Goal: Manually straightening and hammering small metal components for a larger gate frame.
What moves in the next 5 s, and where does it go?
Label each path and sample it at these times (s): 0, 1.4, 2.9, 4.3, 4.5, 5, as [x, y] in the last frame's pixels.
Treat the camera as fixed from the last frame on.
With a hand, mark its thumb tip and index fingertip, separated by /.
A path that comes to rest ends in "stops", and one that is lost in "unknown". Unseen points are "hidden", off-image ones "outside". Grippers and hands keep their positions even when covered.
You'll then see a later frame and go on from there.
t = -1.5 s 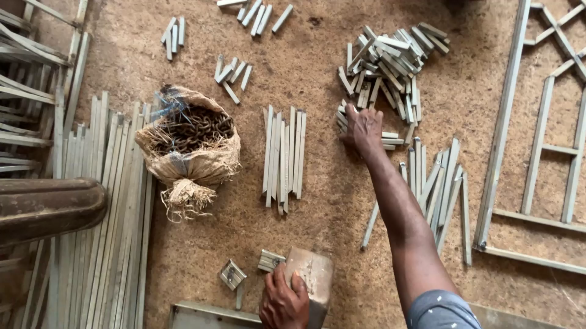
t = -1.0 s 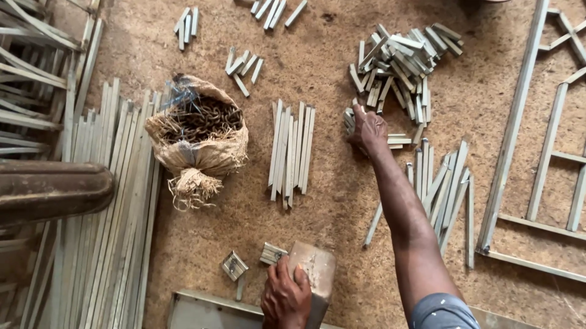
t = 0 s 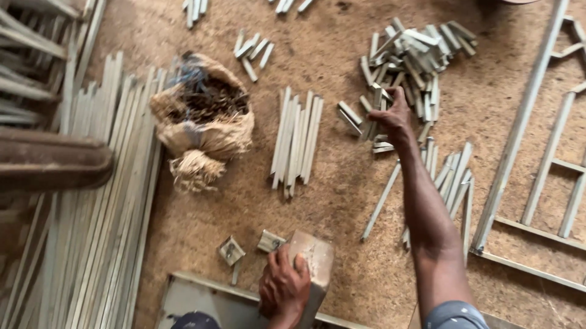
handful of short metal tubes: [379, 99] [251, 236] [251, 236] [251, 236] [251, 236] hidden
handful of short metal tubes: [382, 143] [401, 140] [376, 141] [260, 230] [260, 230] hidden
few short metal tubes: [352, 116] [352, 116] [352, 116] [358, 108] [349, 123] [269, 214]
left hand: [296, 255]/[283, 247] [311, 252]/[298, 244] [317, 243]/[305, 236] [318, 242]/[305, 234] [319, 238]/[306, 234] [329, 241]/[313, 235]
right hand: [368, 118]/[384, 90] [403, 141]/[407, 136] [382, 138]/[387, 142] [353, 115]/[362, 107] [346, 129]/[351, 122] [279, 218]/[277, 205]

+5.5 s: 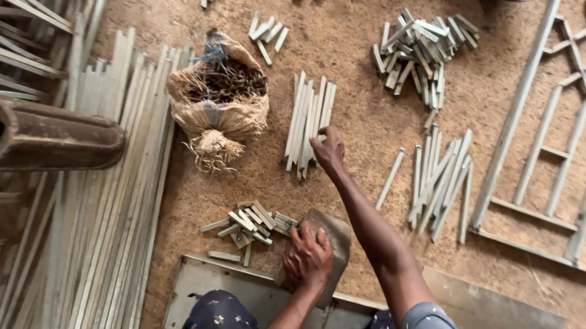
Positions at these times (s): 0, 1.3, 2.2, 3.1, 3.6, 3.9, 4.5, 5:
handful of short metal tubes: [435, 90] [435, 90] [429, 64] [426, 68] [405, 102] [319, 141] [255, 193] [255, 193]
left hand: [319, 230]/[304, 223] [324, 228]/[320, 215] [313, 197]/[313, 193] [319, 210]/[318, 201] [331, 210]/[326, 202] [334, 207]/[329, 206] [329, 208]/[325, 200] [321, 212]/[318, 201]
right hand: [313, 139]/[321, 135] [374, 170]/[368, 172] [413, 81]/[429, 57] [421, 79]/[420, 79] [399, 110]/[404, 101] [326, 152]/[322, 144] [329, 130]/[327, 124] [415, 72]/[433, 55]

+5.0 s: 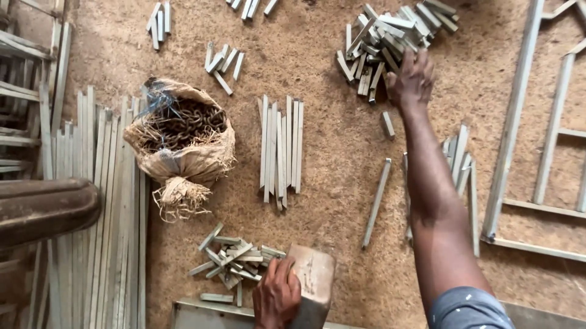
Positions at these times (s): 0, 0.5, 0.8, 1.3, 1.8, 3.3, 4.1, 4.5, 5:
handful of short metal tubes: hidden [407, 32] [403, 35] [402, 37] [389, 63] [236, 261] [234, 278] stops
left hand: [291, 274]/[290, 259] [291, 274]/[293, 258] [290, 267]/[290, 255] [292, 266]/[292, 253] [295, 264]/[293, 249] [309, 245]/[311, 245] [333, 252]/[329, 249] [331, 252]/[330, 249] [328, 267]/[324, 255]
right hand: [394, 76]/[410, 51] [381, 71]/[398, 31] [392, 60]/[394, 37] [380, 70]/[397, 42] [370, 66]/[397, 58] [253, 262]/[242, 250] [348, 269]/[359, 257] [344, 274]/[347, 265] [357, 275]/[361, 270]

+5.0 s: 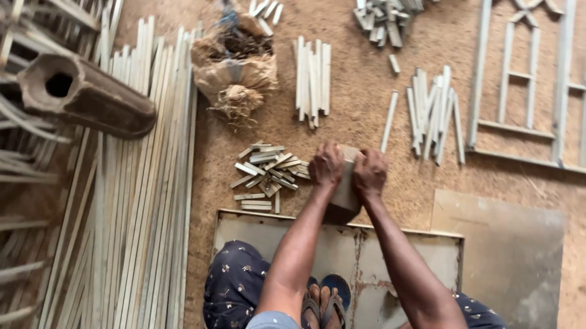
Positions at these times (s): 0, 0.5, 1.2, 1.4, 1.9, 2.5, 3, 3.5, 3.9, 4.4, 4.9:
wooden-handled ball-peen hammer: hidden [424, 307] [428, 273] [425, 269] [399, 251] [417, 281] [412, 292] [414, 292] [412, 286] stops
left hand: [339, 147]/[334, 145] [324, 215]/[317, 201] [320, 208]/[316, 193] [319, 203]/[314, 189] [305, 196]/[299, 178] [278, 192]/[271, 181] [317, 238]/[315, 218] [325, 244]/[327, 228] [327, 242]/[327, 228] stops
right hand: [360, 154]/[362, 155] [350, 241]/[361, 225] [402, 257]/[420, 254] [401, 258]/[423, 254] [401, 259]/[400, 266] [376, 251]/[392, 247] [366, 271]/[385, 262] [383, 280]/[395, 271] [393, 279]/[401, 273] [395, 274]/[404, 268] [399, 275]/[406, 268]

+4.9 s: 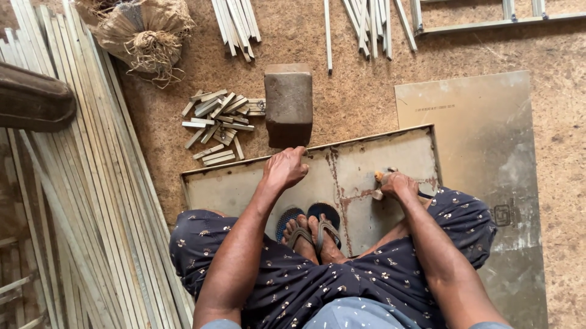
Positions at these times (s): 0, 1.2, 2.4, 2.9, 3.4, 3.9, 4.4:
wooden-handled ball-peen hammer: [401, 188] [404, 191] [406, 191] [401, 172] [388, 188] [402, 193] [413, 216]
short square metal tube piece: [209, 151] [209, 151] [209, 151] [209, 151] [209, 151] [206, 142] [165, 148]
left hand: [304, 166]/[302, 152] [302, 173]/[304, 166] [176, 127]/[178, 116] [130, 176]/[125, 168] [195, 139]/[195, 138] [200, 140]/[199, 140] [177, 140]/[176, 136]
right hand: [387, 187]/[393, 180] [323, 211]/[327, 197] [390, 199]/[393, 192] [391, 176]/[399, 166] [405, 198]/[405, 185] [401, 195]/[408, 191] [402, 204]/[402, 201]

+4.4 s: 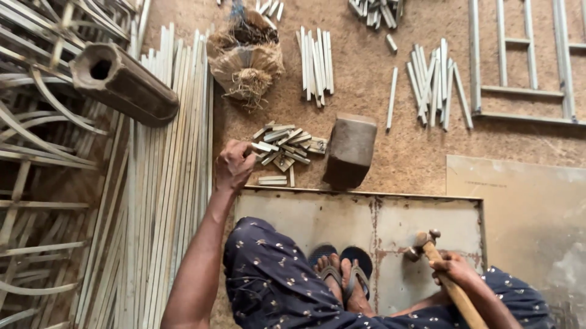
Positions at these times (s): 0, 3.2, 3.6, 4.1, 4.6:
wooden-handled ball-peen hammer: [441, 271] [406, 280] [416, 287] [465, 185] [398, 181]
short square metal tube piece: [256, 147] [334, 151] [344, 145] [347, 151] [348, 155]
left hand: [253, 153]/[254, 150] [341, 150]/[334, 143] [350, 147]/[346, 138] [354, 149]/[348, 142] [351, 148]/[347, 144]
right hand: [430, 263]/[431, 261] [391, 277]/[392, 287] [403, 282]/[407, 281] [428, 243]/[440, 220] [401, 213]/[409, 193]

